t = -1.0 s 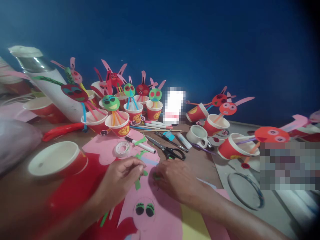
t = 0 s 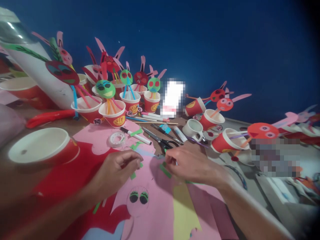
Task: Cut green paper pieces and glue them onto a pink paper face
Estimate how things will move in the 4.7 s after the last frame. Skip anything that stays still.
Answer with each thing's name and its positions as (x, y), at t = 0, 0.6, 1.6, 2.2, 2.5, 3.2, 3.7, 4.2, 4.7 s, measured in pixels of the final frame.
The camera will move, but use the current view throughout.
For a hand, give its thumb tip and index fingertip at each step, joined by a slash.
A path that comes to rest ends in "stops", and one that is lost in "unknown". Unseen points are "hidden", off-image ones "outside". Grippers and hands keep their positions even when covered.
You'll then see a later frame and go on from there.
green paper ear cutout: hidden hidden (147, 170) (139, 153) (141, 154) (139, 159) stops
left hand: (140, 159)/(141, 165) (140, 160)/(141, 165) (147, 171)/(145, 177) (141, 156)/(139, 163) (141, 158)/(138, 164) (136, 153)/(138, 161) (138, 153)/(138, 163) (139, 157)/(136, 162) (136, 153)/(132, 160)
right hand: (173, 163)/(172, 167) (168, 163)/(166, 165) (149, 162)/(148, 163) (140, 164)/(144, 168) (142, 164)/(147, 169) (144, 167)/(148, 171) (140, 164)/(147, 169) (140, 165)/(148, 170) (147, 152)/(148, 167)

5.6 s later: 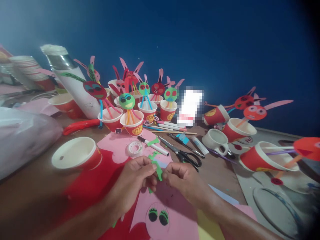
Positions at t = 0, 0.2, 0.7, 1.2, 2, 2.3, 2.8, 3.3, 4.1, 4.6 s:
black-handled scissors: (181, 155) (181, 155) (181, 155) (181, 154) (174, 163) (172, 176) (169, 177) stops
green paper ear cutout: (159, 173) (159, 171) (158, 171) (155, 171) (152, 167) (151, 170) (150, 170) (150, 170) (151, 168) (150, 167)
left hand: (157, 165)/(154, 173) (156, 165)/(154, 172) (155, 164)/(153, 170) (152, 160)/(147, 167) (149, 157)/(146, 165) (149, 158)/(144, 164) (150, 161)/(144, 164) (149, 160)/(144, 165) (150, 160)/(145, 165) (150, 163)/(146, 166)
right hand: (163, 174)/(170, 183) (163, 175)/(171, 183) (165, 173)/(166, 181) (190, 162)/(185, 156) (174, 183)/(168, 167) (173, 187)/(167, 178) (170, 186)/(166, 177) (167, 180)/(164, 180) (166, 194)/(165, 185) (174, 207)/(170, 189)

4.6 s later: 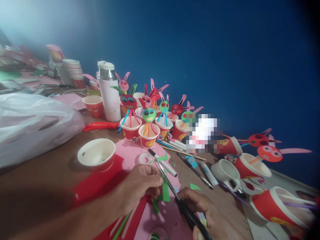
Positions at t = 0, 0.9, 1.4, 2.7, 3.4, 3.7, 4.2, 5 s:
black-handled scissors: (180, 201) (184, 203) (188, 203) (184, 184) (187, 181) stops
green paper ear cutout: (165, 184) (165, 188) (165, 190) (160, 171) (169, 192) (171, 189) (167, 190) (165, 190)
left hand: (165, 179)/(159, 182) (169, 185)/(162, 189) (169, 186)/(163, 192) (162, 166)/(156, 171) (171, 186)/(167, 193) (165, 174)/(166, 180) (172, 193)/(167, 200) (169, 190)/(165, 197)
right hand: (185, 236)/(181, 214) outside/(187, 216) (198, 233)/(189, 211) (196, 199)/(191, 189) (177, 199)/(179, 205) (182, 199)/(184, 204) (177, 198)/(182, 209) (175, 197)/(179, 209)

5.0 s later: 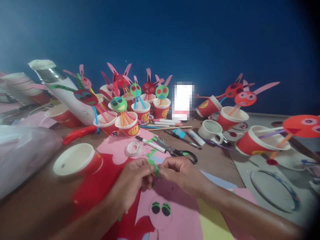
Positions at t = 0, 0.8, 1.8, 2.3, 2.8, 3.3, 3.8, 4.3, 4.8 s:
green paper ear cutout: (154, 167) (155, 169) (152, 174) (152, 174) (150, 176) (149, 178) (148, 181) (147, 184) (145, 176)
bundle of green and pink straws: (115, 212) (115, 212) (115, 212) (115, 212) (115, 212) (115, 212) (115, 212) (122, 188) (117, 201)
left hand: (154, 167)/(152, 174) (154, 166)/(154, 175) (140, 179)/(147, 184) (145, 181)/(150, 182) (142, 181)/(146, 186) (149, 175)/(151, 170) (148, 179)/(147, 185) (130, 161)/(126, 164) (133, 167)/(128, 169)
right hand: (161, 171)/(166, 179) (162, 170)/(167, 178) (182, 172)/(184, 183) (169, 169)/(166, 172) (160, 174)/(160, 179) (161, 173)/(160, 175) (156, 185)/(151, 191) (157, 175)/(155, 179) (157, 179)/(155, 186)

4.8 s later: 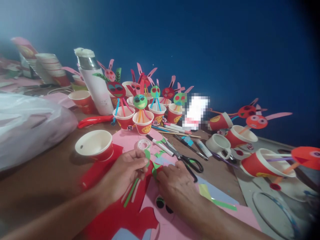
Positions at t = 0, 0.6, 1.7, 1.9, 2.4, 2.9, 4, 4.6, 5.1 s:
green paper ear cutout: (154, 173) (160, 169) (162, 167) (163, 170) (163, 172) (164, 177) (171, 182) (170, 177) (170, 176)
small green paper strip: hidden hidden hidden hidden hidden hidden (164, 186) (165, 175) (164, 173)
bundle of green and pink straws: (134, 187) (132, 196) (144, 166) (146, 162) stops
left hand: (149, 160)/(144, 162) (160, 160)/(156, 162) (163, 173)/(163, 162) (164, 176)/(168, 166) (165, 174)/(163, 158) (163, 178)/(167, 170) (166, 177)/(170, 180) (164, 197)/(171, 192) (167, 204)/(170, 185)
right hand: (165, 178)/(162, 184) (166, 178)/(165, 183) (184, 164)/(181, 169) (186, 162)/(182, 164) (181, 166)/(179, 165) (187, 160)/(187, 166) (175, 174)/(170, 172) (177, 183)/(177, 186) (174, 186)/(173, 188)

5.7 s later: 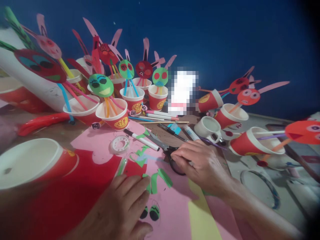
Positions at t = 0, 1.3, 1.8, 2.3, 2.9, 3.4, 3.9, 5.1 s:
black-handled scissors: (167, 150) (174, 140) (180, 144) stops
black pen: (178, 136) (178, 136) hidden hidden (175, 191) (240, 172) (188, 174) (182, 203)
bundle of green and pink straws: (122, 167) hidden (121, 166) hidden hidden (118, 174) stops
left hand: (151, 221)/(153, 201) (122, 170)/(128, 166) (121, 171)/(106, 187) unknown
right hand: (176, 155)/(174, 161) (174, 155)/(176, 164) (190, 136)/(185, 137) (190, 133)/(188, 135) (175, 200)/(168, 189) (231, 171)/(201, 178) (176, 168)/(164, 165) (162, 196)/(165, 201)

